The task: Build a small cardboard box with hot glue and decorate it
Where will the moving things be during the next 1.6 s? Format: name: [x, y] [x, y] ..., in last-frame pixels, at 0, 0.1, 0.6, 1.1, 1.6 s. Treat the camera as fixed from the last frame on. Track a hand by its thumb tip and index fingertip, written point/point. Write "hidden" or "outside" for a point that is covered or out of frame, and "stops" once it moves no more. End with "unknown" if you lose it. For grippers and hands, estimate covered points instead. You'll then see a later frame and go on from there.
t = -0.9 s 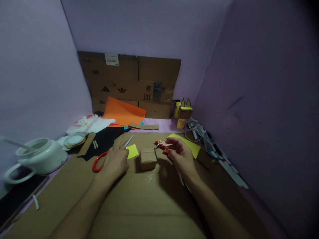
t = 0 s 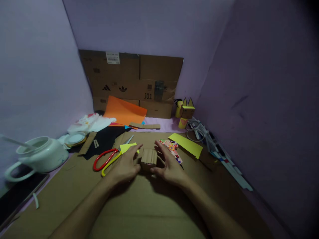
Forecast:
left hand: [139, 163]/[143, 145] [141, 166]/[142, 144] [147, 162]/[145, 146] [146, 161]/[146, 147] [144, 166]/[144, 146]
right hand: [152, 169]/[155, 141] [152, 170]/[156, 141] [154, 163]/[154, 143] [154, 162]/[153, 143] [155, 168]/[153, 144]

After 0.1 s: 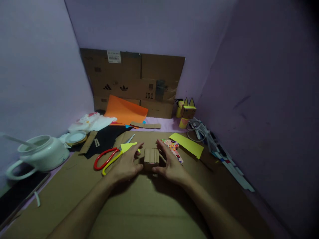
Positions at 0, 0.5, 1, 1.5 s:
left hand: [141, 165]/[143, 143] [148, 162]/[145, 146] [147, 161]/[146, 146] [144, 165]/[145, 146]
right hand: [152, 169]/[157, 140] [154, 162]/[155, 143] [155, 162]/[154, 143] [156, 167]/[154, 143]

